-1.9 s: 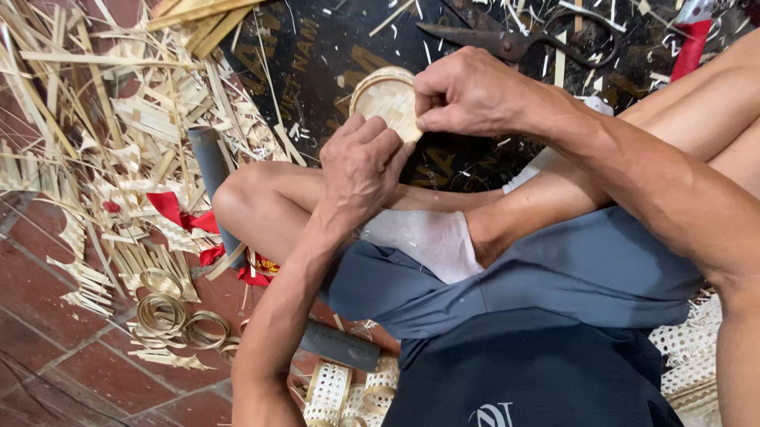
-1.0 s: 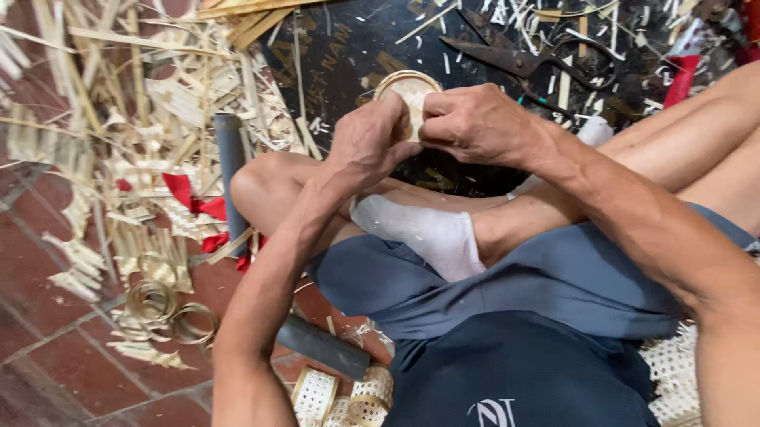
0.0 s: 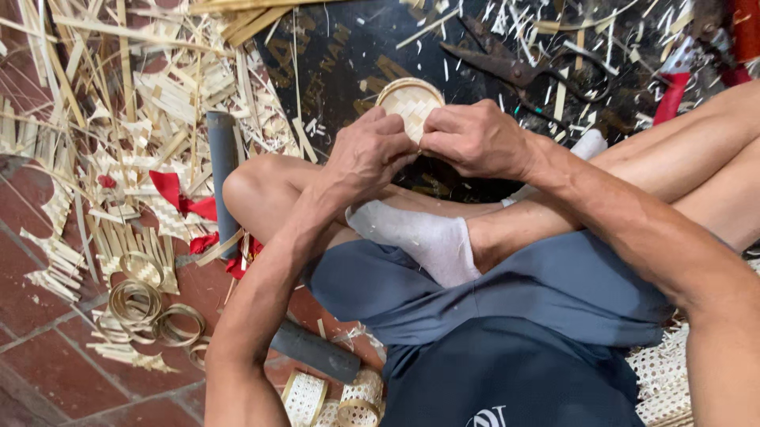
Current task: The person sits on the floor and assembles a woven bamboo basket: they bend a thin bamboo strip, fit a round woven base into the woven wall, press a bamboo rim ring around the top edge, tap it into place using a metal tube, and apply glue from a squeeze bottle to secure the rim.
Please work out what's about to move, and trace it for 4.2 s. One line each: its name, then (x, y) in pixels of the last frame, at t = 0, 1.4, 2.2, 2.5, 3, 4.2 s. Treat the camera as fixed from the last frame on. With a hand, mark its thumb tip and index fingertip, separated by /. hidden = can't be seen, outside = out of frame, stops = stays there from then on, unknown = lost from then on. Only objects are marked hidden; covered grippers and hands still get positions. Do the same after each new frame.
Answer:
small woven bamboo basket: (411, 111) (409, 112) (407, 109) (407, 109) (406, 103) (421, 99)
left hand: (411, 160)/(409, 153) (404, 154)/(400, 149) (403, 156)/(415, 147) (400, 160)/(411, 145) (397, 169)/(410, 142) (208, 149)/(201, 142)
right hand: (434, 150)/(426, 144) (430, 141)/(425, 134) (424, 145)/(422, 136) (428, 141)/(429, 137) (437, 154)/(439, 146) (493, 77)/(489, 70)

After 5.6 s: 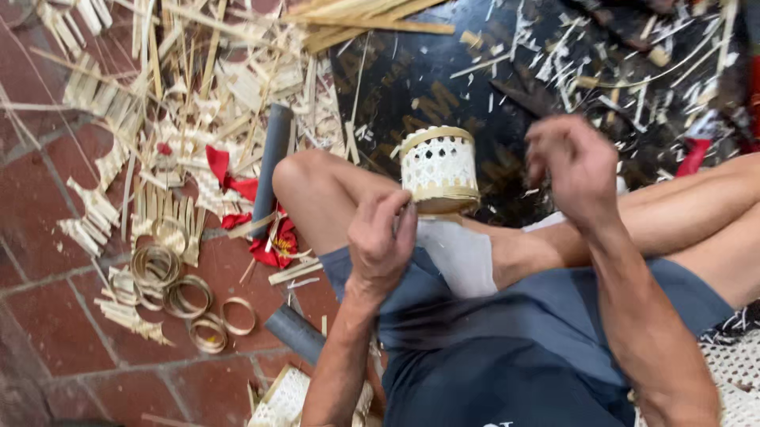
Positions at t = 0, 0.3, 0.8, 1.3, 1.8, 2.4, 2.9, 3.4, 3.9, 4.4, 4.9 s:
small woven bamboo basket: (439, 170) (427, 192) (420, 190) (422, 177) (420, 179) (419, 177) (439, 150) (453, 128) (453, 128) (459, 134) (469, 138)
long grey tube: (271, 170) (271, 170) (271, 170) (271, 170) (271, 170) (271, 170) (271, 170) (273, 160) (583, 116) (486, 82) (674, 99)
left hand: (410, 207)/(405, 194) (417, 234)/(405, 217) (429, 232)/(417, 217) (408, 210)/(398, 202) (398, 197)/(390, 195) (401, 191)/(387, 177) (405, 174)/(394, 151) (281, 172)/(260, 163) (440, 167)/(423, 104) (435, 140)/(431, 116) (439, 149)/(436, 107)
right hand: (510, 153)/(509, 136) (457, 223)/(461, 206) (449, 226)/(452, 207) (452, 187)/(465, 177) (442, 193)/(455, 175) (438, 183)/(452, 162) (487, 132)/(477, 120) (510, 155)/(515, 127) (542, 91)/(562, 17) (477, 120)/(472, 84) (646, 98)/(652, 59)

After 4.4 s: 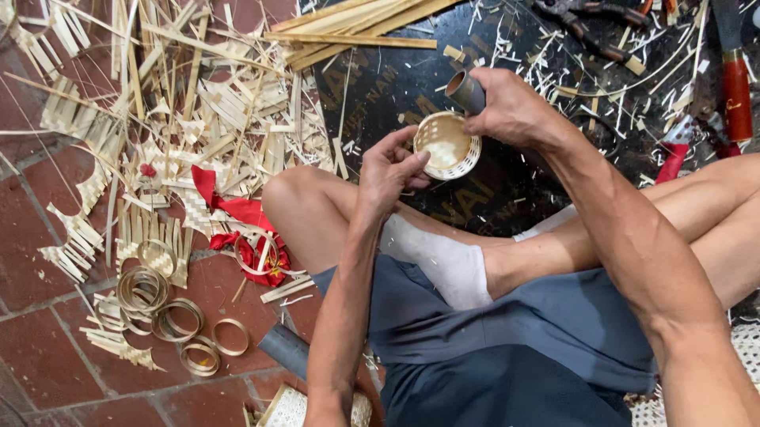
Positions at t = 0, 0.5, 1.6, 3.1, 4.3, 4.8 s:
small woven bamboo basket: (448, 145) (457, 149) (463, 150) (482, 160) (488, 146) (480, 143)
long grey tube: (471, 95) (655, 119) hidden (528, 179) (546, 163) (671, 178)
left hand: (424, 152)/(419, 128) (428, 161)/(423, 120) (445, 182)/(442, 133) (459, 158)/(461, 149) (462, 156)/(456, 145) (442, 153)/(446, 140)
right hand: (465, 131)/(458, 96) (627, 115)/(631, 79) (490, 169)/(467, 170) (558, 157)/(524, 156) (603, 168)/(564, 162) (707, 203)/(698, 195)

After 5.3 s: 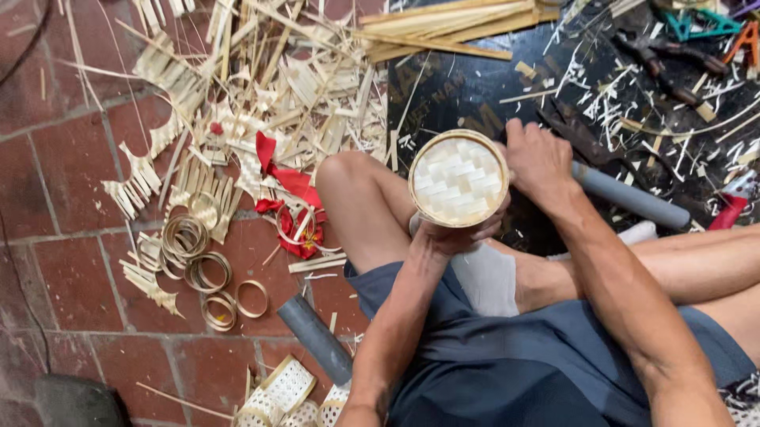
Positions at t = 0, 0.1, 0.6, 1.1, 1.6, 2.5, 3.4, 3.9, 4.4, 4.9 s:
small woven bamboo basket: (458, 179) (460, 189) (482, 178) (480, 156) (466, 203) (439, 225) (431, 209) (433, 209) (427, 213) (475, 189)
long grey tube: (608, 189) (610, 188) (629, 190) (622, 191) stops
left hand: (451, 173)/(493, 170) (464, 171)/(498, 173) (465, 175)/(494, 172) (472, 184)/(473, 165) (464, 183)/(471, 186) (427, 256)/(420, 240) (404, 202)/(408, 187) (400, 214)/(401, 188) (407, 239)/(394, 200) (428, 246)/(420, 221)
right hand: (492, 150)/(514, 134) (498, 148)/(519, 130) (516, 151)/(522, 133) (520, 169)/(531, 133) (489, 241)/(501, 221) (466, 257)/(469, 237) (458, 207)/(463, 193) (463, 205)/(466, 191) (457, 232)/(458, 199) (496, 229)/(521, 174)

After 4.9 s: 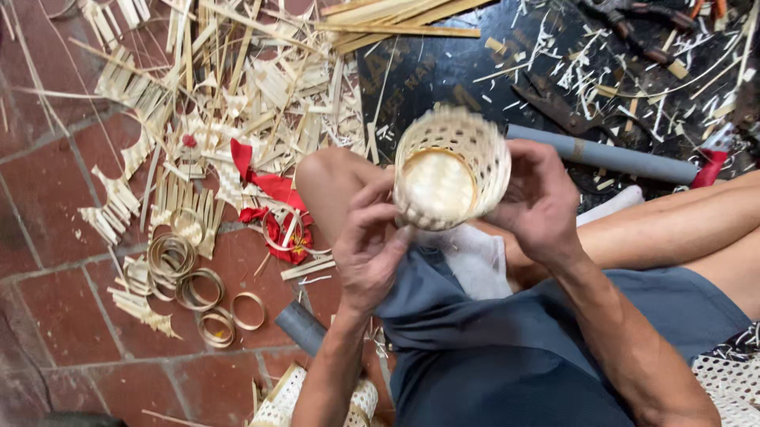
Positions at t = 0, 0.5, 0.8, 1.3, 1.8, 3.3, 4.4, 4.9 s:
small woven bamboo basket: (451, 168) (473, 227) (493, 251) (514, 268) (522, 281) (506, 284) (548, 272) (463, 145)
left hand: (412, 233)/(400, 208) (428, 240)/(424, 203) (438, 276)/(452, 217) (446, 272)/(468, 227) (435, 272)/(488, 245) (444, 295)/(470, 230) (549, 302)/(496, 239) (431, 151)/(429, 120)
right hand: (477, 206)/(496, 148) (492, 241)/(525, 200) (511, 270)/(549, 243) (528, 292)/(569, 270) (530, 332)/(563, 326) (522, 293)/(555, 242) (562, 277)/(586, 246) (535, 178)/(546, 127)

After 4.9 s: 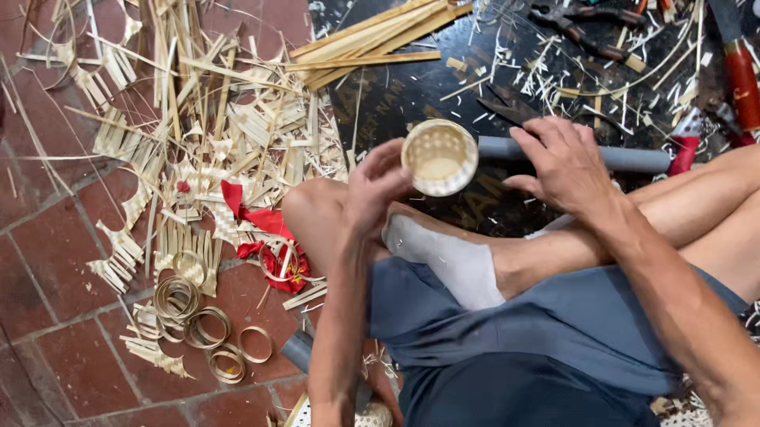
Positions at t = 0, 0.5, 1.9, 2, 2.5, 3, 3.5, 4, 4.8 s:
small woven bamboo basket: (439, 158) (445, 145) (549, 138) (552, 138) (511, 189) (513, 232) (515, 244) (480, 209) (500, 246)
long grey tube: (572, 154) (601, 98) (601, 92) stops
left hand: (407, 167)/(404, 138) (412, 150)/(409, 139) (415, 164)/(420, 151) (419, 156)/(420, 144) (496, 258)/(447, 138) (514, 311)/(467, 189) (480, 341)/(463, 245) (475, 268)/(436, 219) (498, 281)/(497, 260)
right hand: (515, 180)/(516, 131) (550, 87)/(568, 61) (561, 113)/(536, 103) (566, 115)/(538, 104) (513, 169)/(481, 159) (519, 213)/(487, 201) (514, 207)/(487, 193) (542, 182)/(540, 153) (573, 250)/(549, 246)

